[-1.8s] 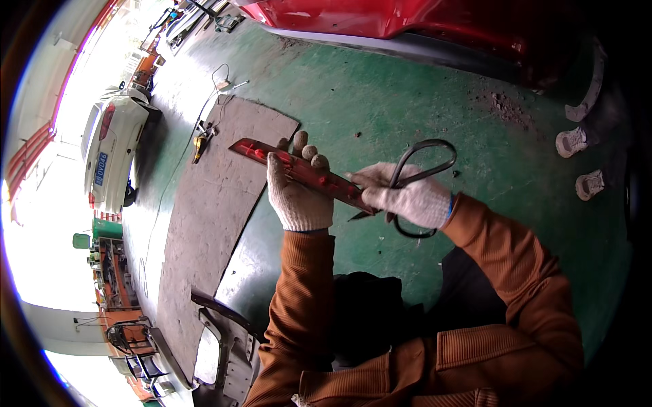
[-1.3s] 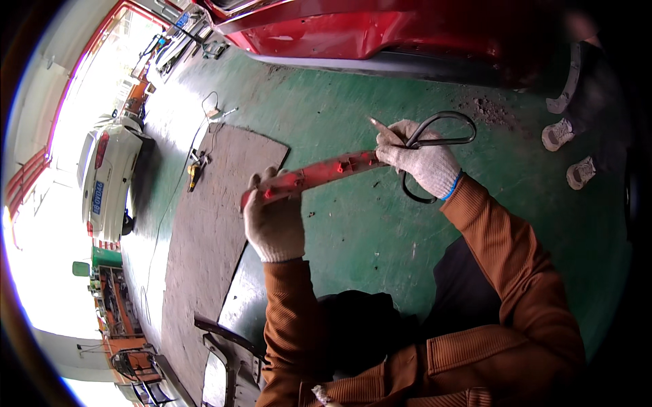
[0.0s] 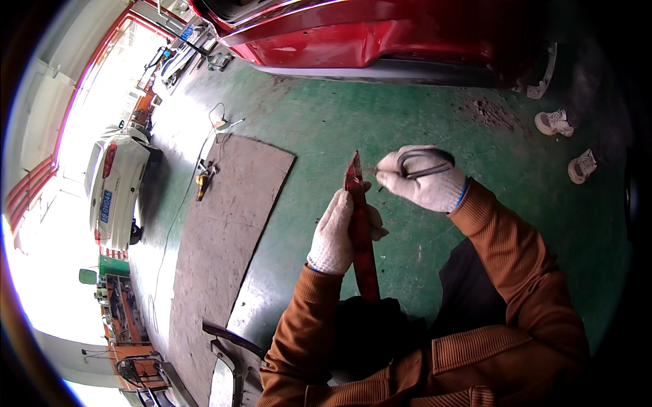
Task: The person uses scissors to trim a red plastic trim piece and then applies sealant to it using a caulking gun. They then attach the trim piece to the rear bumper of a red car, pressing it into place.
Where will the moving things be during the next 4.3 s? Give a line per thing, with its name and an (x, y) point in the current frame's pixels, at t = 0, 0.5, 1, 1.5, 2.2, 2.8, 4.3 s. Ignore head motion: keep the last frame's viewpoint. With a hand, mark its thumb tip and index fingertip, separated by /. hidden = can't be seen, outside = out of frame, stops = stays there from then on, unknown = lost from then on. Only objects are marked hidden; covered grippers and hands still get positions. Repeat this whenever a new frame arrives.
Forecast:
red plastic trim piece: (361, 225) (359, 233) (361, 239) (355, 238) (350, 235) stops
black-handled scissors: (403, 170) (400, 176) (395, 189) (401, 187) (392, 186) (383, 195) (384, 201)
left hand: (342, 191)/(367, 187) (345, 197)/(370, 195) (351, 199)/(371, 202) (337, 200)/(365, 200) (333, 198)/(362, 199) (332, 198)/(359, 201) (298, 191)/(357, 192)
right hand: (384, 179)/(386, 176) (376, 182)/(380, 184) (368, 193)/(374, 202) (379, 193)/(385, 188) (379, 195)/(388, 193) (376, 204)/(380, 195) (371, 207)/(376, 197)

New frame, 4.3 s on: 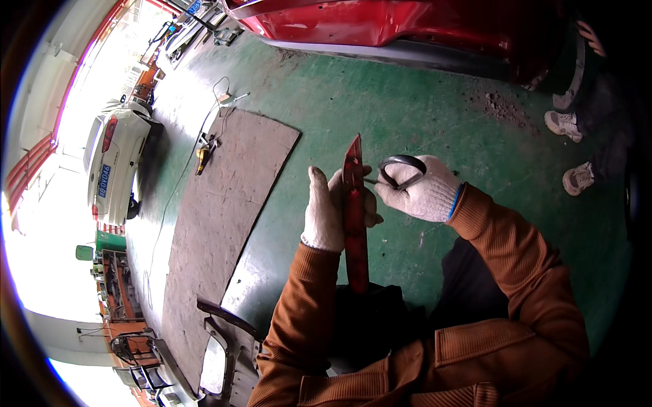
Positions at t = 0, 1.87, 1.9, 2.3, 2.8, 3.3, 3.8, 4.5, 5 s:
red plastic trim piece: (354, 214) (374, 226) (374, 226) (375, 220) (375, 212) (370, 206) (379, 205) (380, 209) (373, 212)
black-handled scissors: (393, 182) (408, 196) stops
left hand: (306, 165)/(367, 170) (355, 165)/(392, 184) (354, 165)/(390, 184) (355, 163)/(389, 181) (342, 158)/(394, 181) (331, 156)/(388, 175) (340, 156)/(393, 179) (347, 150)/(388, 165) (336, 154)/(385, 169)
right hand: (381, 187)/(386, 176) (372, 147)/(362, 135) (370, 149)/(359, 136) (371, 139)/(364, 137) (375, 153)/(368, 143) (376, 145)/(366, 134) (378, 150)/(362, 133) (366, 149)/(371, 124) (363, 154)/(361, 127)

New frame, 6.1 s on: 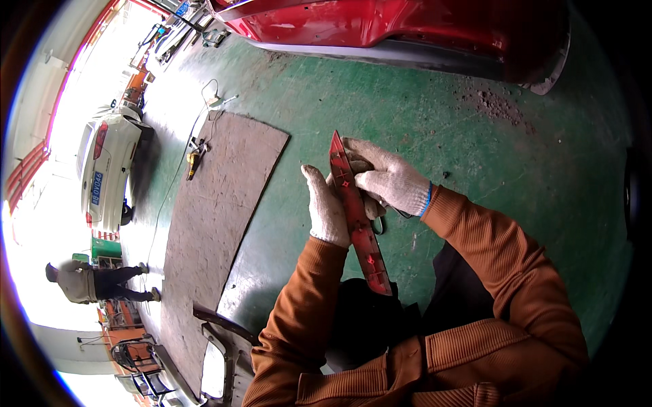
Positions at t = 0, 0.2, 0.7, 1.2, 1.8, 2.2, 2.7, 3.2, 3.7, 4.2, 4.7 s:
red plastic trim piece: (356, 215) (360, 210) (360, 214) (347, 209) (324, 193) (330, 202) (330, 206) (326, 203) (324, 190) (328, 197) (319, 202)
left hand: (300, 166)/(366, 162) (302, 165)/(356, 158) (311, 165)/(367, 167) (302, 166)/(345, 159) (290, 170)/(326, 164) (297, 166)/(330, 168) (296, 167)/(338, 174) (277, 169)/(315, 147) (282, 170)/(310, 147) (282, 170)/(315, 151) (263, 176)/(294, 153)
right hand: (360, 177)/(344, 145) (355, 172)/(344, 143) (355, 177)/(341, 147) (346, 190)/(338, 156) (326, 196)/(322, 180) (337, 195)/(322, 172) (344, 186)/(339, 174) (355, 175)/(356, 170) (339, 199)/(343, 183) (341, 194)/(333, 194) (351, 213)/(339, 202)

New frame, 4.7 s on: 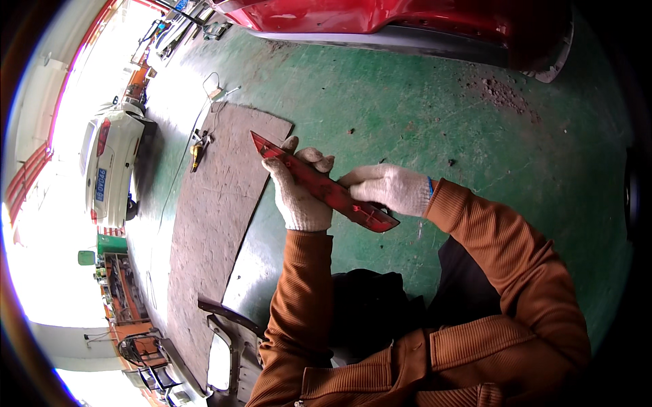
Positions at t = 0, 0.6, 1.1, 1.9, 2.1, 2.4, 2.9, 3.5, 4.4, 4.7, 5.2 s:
red plastic trim piece: (322, 188) (319, 190) (319, 190) (305, 187) (294, 188) (291, 189) (289, 190) (292, 183) stops
left hand: (265, 163)/(296, 140) (268, 162)/(300, 142) (260, 162)/(292, 143) (248, 168)/(275, 152) (243, 173)/(269, 154) (240, 171)/(265, 157) (233, 182)/(259, 160) (256, 171)/(291, 161) (259, 170)/(292, 160) (259, 170)/(291, 158) (254, 171)/(295, 149)
right hand: (355, 199)/(342, 189) (344, 199)/(336, 202) (345, 191)/(336, 200) (341, 197)/(330, 185) (347, 209)/(322, 189) (337, 205)/(321, 191) (339, 212)/(338, 192) (330, 207)/(322, 192) (337, 206)/(330, 190) (335, 205)/(327, 192) (347, 181)/(340, 188)

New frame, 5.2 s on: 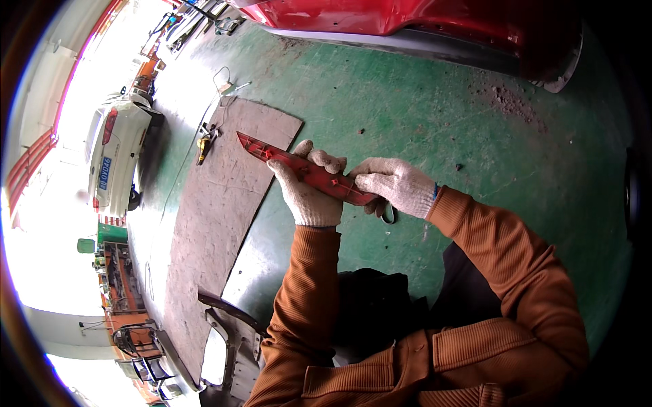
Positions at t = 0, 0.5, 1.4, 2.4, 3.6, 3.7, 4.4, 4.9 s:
red plastic trim piece: (305, 172) (318, 153) (308, 173) (293, 177) (282, 172) (286, 176) (287, 184) (294, 179)
left hand: (269, 162)/(311, 144) (299, 145)/(345, 142) (279, 154)/(316, 150) (258, 168)/(291, 154) (262, 165)/(293, 153) (263, 166)/(289, 159) (254, 177)/(284, 163) (254, 174)/(295, 154)
right hand: (361, 177)/(353, 184) (358, 188)/(352, 187) (356, 196)/(342, 198) (346, 194)/(342, 193) (351, 193)/(337, 166) (345, 199)/(334, 177) (354, 190)/(353, 181) (362, 164)/(360, 179)

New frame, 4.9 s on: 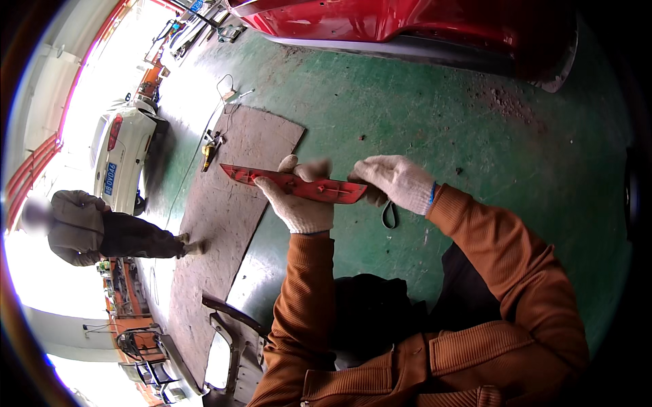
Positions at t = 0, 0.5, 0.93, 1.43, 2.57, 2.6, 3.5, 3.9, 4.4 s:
red plastic trim piece: (293, 185) (294, 183) (320, 181) (326, 182) (336, 152) (334, 156) (357, 96) (327, 193) (327, 165)
left hand: (255, 180)/(293, 161) (252, 183)/(300, 157) (269, 169)/(303, 145) (278, 162)/(296, 146) (340, 156)/(345, 148) (338, 155)/(342, 148) (280, 171)/(301, 170) (277, 173)/(303, 173) (324, 162)/(332, 159)
right hand: (358, 170)/(357, 184) (372, 185)/(357, 182) (365, 210)/(366, 215) (370, 208)/(371, 210) (377, 192)/(375, 187) (375, 193)/(375, 188) (387, 152)/(386, 120) (363, 198)/(356, 183) (361, 202)/(358, 205)

